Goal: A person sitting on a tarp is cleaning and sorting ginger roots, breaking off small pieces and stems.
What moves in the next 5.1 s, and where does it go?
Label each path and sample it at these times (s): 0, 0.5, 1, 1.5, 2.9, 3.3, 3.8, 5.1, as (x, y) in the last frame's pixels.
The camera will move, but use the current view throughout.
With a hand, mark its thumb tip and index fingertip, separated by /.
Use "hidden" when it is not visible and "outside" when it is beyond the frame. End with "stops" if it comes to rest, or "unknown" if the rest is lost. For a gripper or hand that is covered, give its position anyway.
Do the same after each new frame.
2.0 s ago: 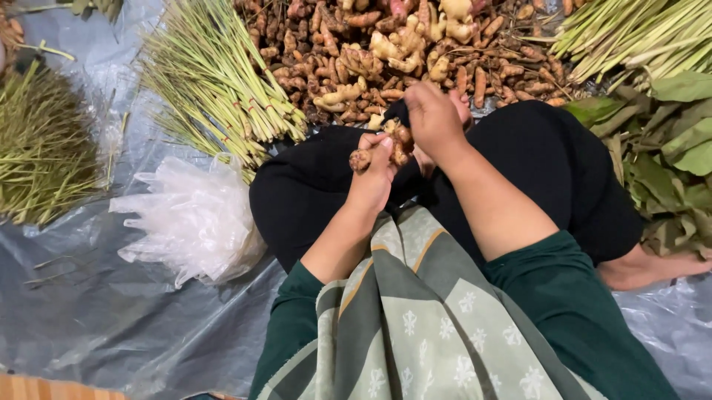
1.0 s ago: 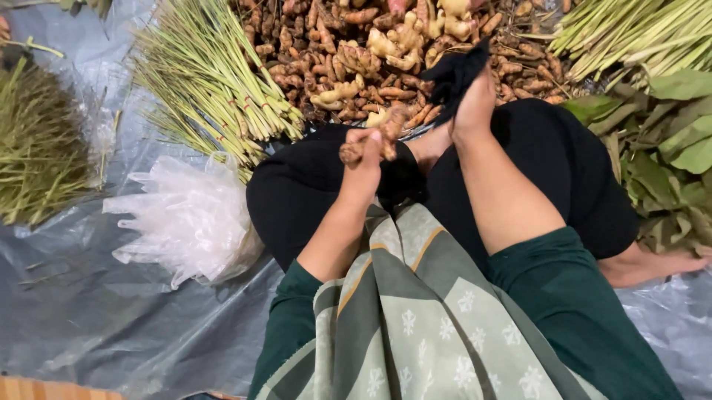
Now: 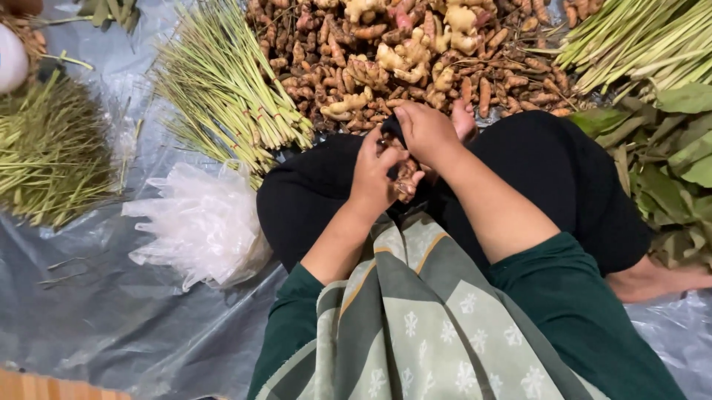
black cloth: (393, 127) (449, 78) (440, 92) (389, 126) (401, 114) (392, 122) (399, 108) (392, 124)
knobby brown ginger root: (402, 170) (371, 123) (355, 122) (370, 143) (390, 142) (383, 148) (385, 140) (393, 147)
left hand: (408, 164)/(400, 139) (343, 121)/(363, 130) (335, 122)/(347, 129) (356, 122)/(363, 144) (381, 133)/(393, 148) (373, 129)/(386, 148) (377, 129)/(387, 149) (378, 137)/(387, 152)
right hand: (402, 115)/(398, 108) (451, 89)/(462, 51) (456, 81)/(445, 86) (380, 116)/(374, 110) (392, 98)/(395, 117) (379, 116)/(382, 113) (406, 85)/(404, 106) (390, 110)/(400, 121)

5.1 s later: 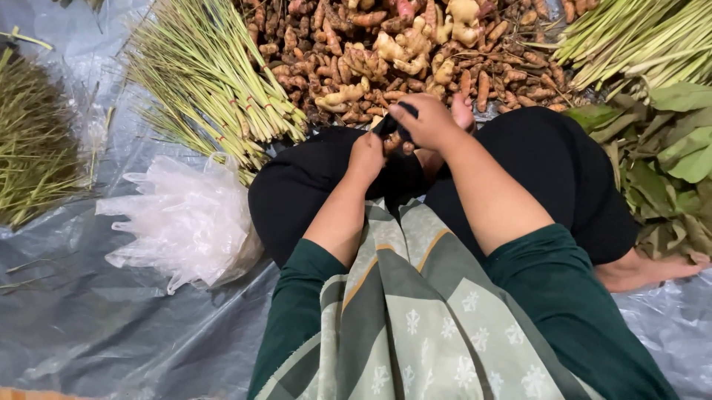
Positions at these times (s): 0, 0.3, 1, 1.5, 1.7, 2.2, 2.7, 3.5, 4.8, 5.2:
black cloth: (394, 119) (391, 117) (387, 103) (387, 97) (394, 96) (418, 104) (405, 108) (404, 112) (361, 125) (432, 101)
knobby brown ginger root: (393, 142) (387, 142) (381, 139) (375, 124) (375, 116) (383, 115) (402, 137) (394, 139) (373, 152) (360, 89)
left hand: (378, 132)/(386, 147) (389, 149)/(387, 155) (366, 118)/(379, 132) (368, 122)/(376, 129) (371, 123)/(375, 126) (370, 121)/(376, 126) (386, 134)/(391, 139) (389, 134)/(404, 150) (355, 119)/(372, 126) (343, 73)/(364, 103)
right hand: (393, 105)/(402, 117) (393, 115)/(394, 120) (381, 111)/(390, 84) (393, 115)/(400, 95) (398, 112)/(407, 93) (435, 79)/(430, 73) (414, 90)/(411, 88) (408, 81)/(406, 89) (361, 147)/(354, 117) (438, 72)/(432, 56)

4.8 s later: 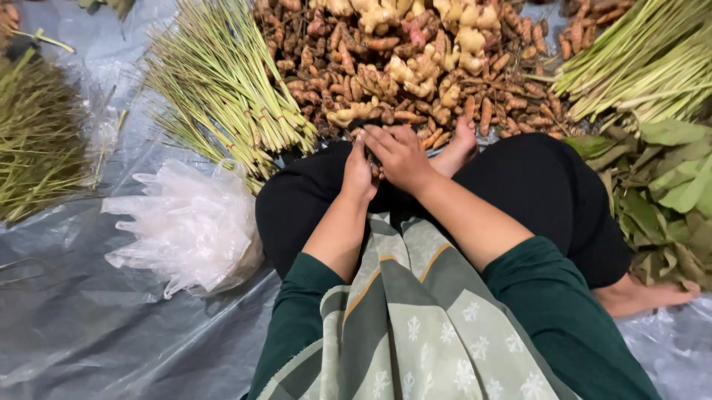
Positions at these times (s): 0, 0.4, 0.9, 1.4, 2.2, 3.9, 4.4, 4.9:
black cloth: (368, 138) (435, 120) (458, 113) (450, 97) (436, 71) hidden hidden hidden
knobby brown ginger root: (374, 167) (368, 105) hidden hidden hidden hidden hidden hidden
left hand: (359, 134)/(375, 142) (353, 90)/(371, 119) (400, 113)/(393, 119) (415, 97)/(402, 94) (442, 104)/(433, 103) (359, 59)/(370, 52) stops
right hand: (367, 159)/(361, 130) (442, 95)/(437, 80) (464, 80)/(456, 88) (449, 115)/(442, 126) (435, 41)/(431, 50) outside unknown

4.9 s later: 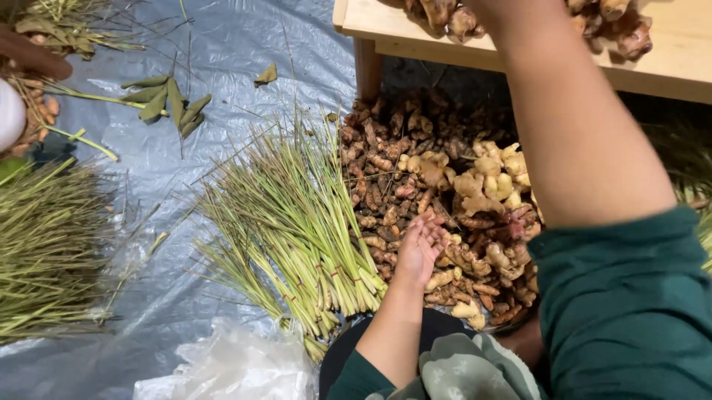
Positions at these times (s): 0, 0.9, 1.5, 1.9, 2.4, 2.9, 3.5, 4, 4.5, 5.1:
black cloth: hidden hidden hidden (687, 363) (516, 328) (493, 321) (513, 309) (506, 307) (501, 305) (515, 308)
small brown root piece: hidden (381, 239) (382, 217) (484, 303) (478, 303) (512, 330) (490, 316) (482, 309) (499, 325) (474, 298)
left hand: (419, 221)/(428, 215) (390, 235)/(387, 227) (399, 216)/(389, 207) (472, 304)/(471, 275) (500, 322)/(481, 288) (517, 339)/(528, 320) (502, 327)/(491, 299) (495, 317)/(487, 303) (511, 342)/(497, 311) (483, 306)/(472, 284)
right hand: (441, 10)/(435, 22) outside outside outside/(673, 325) (509, 320)/(508, 303) (483, 296)/(482, 289) (514, 310)/(504, 293) (505, 308)/(495, 295) (503, 296)/(500, 308) (514, 324)/(508, 301)

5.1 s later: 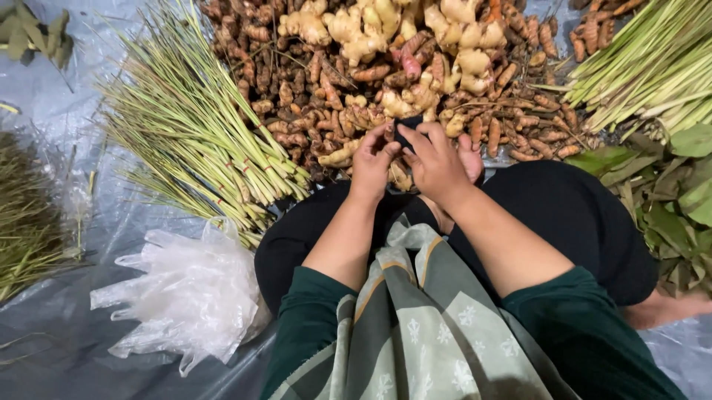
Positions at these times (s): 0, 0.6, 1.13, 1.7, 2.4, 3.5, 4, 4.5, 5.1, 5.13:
small brown root piece: (390, 138) (383, 139) (377, 130) (381, 115) (380, 131) (387, 133) (396, 134) (398, 146) stops
left hand: (399, 143)/(389, 125) (394, 139)/(387, 128) (383, 136)/(382, 122) (379, 128)/(372, 117) (394, 136)/(379, 126) (384, 131)/(383, 114) (399, 137)/(398, 119) (398, 141)/(401, 126) stops
right hand: (407, 147)/(399, 127) (404, 148)/(396, 128) (401, 141)/(394, 128) (415, 135)/(409, 117) (407, 145)/(401, 129) (407, 144)/(406, 133) (413, 141)/(412, 117) (431, 137)/(410, 138) (435, 130)/(414, 132) (428, 136)/(408, 138)

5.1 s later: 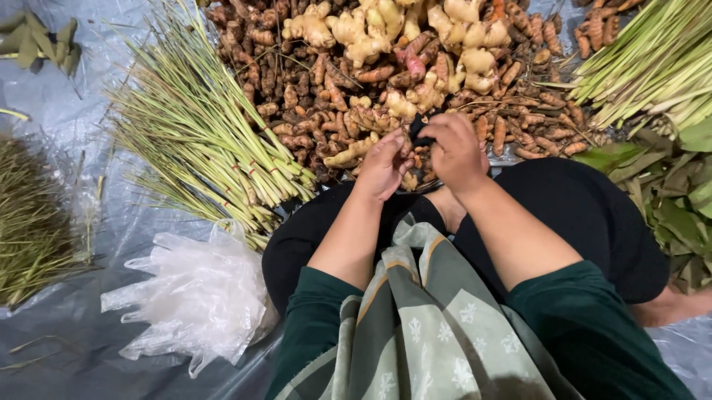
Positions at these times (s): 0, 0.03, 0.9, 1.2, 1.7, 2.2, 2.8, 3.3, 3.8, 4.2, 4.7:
black cloth: (419, 131) (418, 132) (420, 135) (418, 138) (403, 149) (420, 136) (419, 136) (406, 149) (418, 145) (419, 132) (420, 149)
left hand: (400, 141)/(407, 128) (399, 141)/(406, 128) (410, 145)/(411, 137) (403, 140)/(410, 138) (398, 141)/(407, 140) (401, 139)/(410, 140) (403, 141)/(409, 144) (396, 143)/(404, 139) (395, 140)/(402, 133) (398, 140)/(404, 130) (414, 150)/(422, 137)
right hand: (439, 131)/(418, 133) (432, 137)/(412, 139) (438, 131)/(423, 133) (443, 130)/(420, 134) (419, 152)/(399, 156) (444, 135)/(426, 131) (446, 130)/(426, 131) (430, 151)/(408, 153) (435, 144)/(423, 140) (424, 146)/(426, 133) (426, 140)/(420, 133)

